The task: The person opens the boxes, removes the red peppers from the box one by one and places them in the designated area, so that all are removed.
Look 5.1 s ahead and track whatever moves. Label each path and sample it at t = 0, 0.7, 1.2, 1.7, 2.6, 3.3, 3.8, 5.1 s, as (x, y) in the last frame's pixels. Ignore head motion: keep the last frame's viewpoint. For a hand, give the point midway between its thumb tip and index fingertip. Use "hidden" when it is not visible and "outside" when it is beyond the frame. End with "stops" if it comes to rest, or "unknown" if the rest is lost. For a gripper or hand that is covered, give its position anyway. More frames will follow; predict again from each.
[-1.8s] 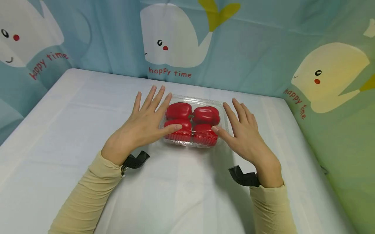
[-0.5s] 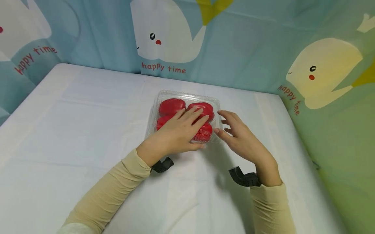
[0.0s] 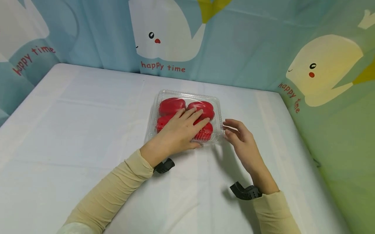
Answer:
left hand: (212, 133) (214, 131) (216, 131) (216, 131) (224, 138) (225, 137) (224, 138) (223, 135)
right hand: (232, 125) (232, 133) (230, 135) stops

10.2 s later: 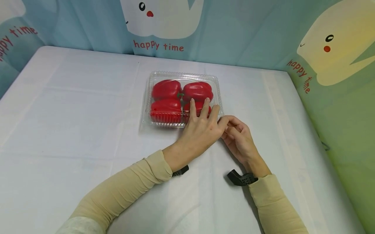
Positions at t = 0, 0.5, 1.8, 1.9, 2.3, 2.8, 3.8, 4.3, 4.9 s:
clear plastic clamshell box: (183, 99) (186, 99) (187, 99) (187, 100) (188, 99) (192, 96) (191, 96) (191, 96) (187, 94)
left hand: (226, 119) (230, 119) (202, 113) unknown
right hand: (229, 126) (232, 123) (234, 124) (233, 124) (235, 123) (234, 123) (232, 116) stops

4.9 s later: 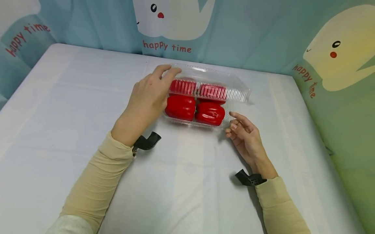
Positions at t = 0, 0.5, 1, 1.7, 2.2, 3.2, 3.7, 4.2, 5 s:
clear plastic clamshell box: (198, 95) (197, 93) (198, 90) (197, 88) (191, 99) stops
left hand: (181, 80) (177, 64) (175, 63) (171, 53) (174, 65) (179, 96) (178, 105) unknown
right hand: (238, 120) (239, 120) (239, 120) (240, 123) (242, 126) (240, 120) (239, 122) (238, 123) (238, 100)

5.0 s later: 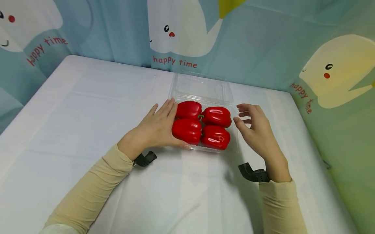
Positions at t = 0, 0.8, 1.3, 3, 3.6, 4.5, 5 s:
red bell pepper: (217, 116) (218, 116) (216, 117) (223, 110) (227, 109) (247, 106) (253, 108)
right hand: (244, 112) (225, 113) (221, 116) (230, 105) (234, 105) (253, 102) (259, 104)

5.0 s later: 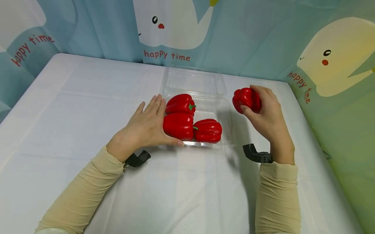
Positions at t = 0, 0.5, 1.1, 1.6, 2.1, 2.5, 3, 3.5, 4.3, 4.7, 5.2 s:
red bell pepper: (247, 101) (246, 106) (241, 109) stops
right hand: (254, 96) (252, 103) (247, 107) (246, 106) (244, 102) (238, 101) (225, 112) (213, 127) (203, 131) (206, 129) (209, 126)

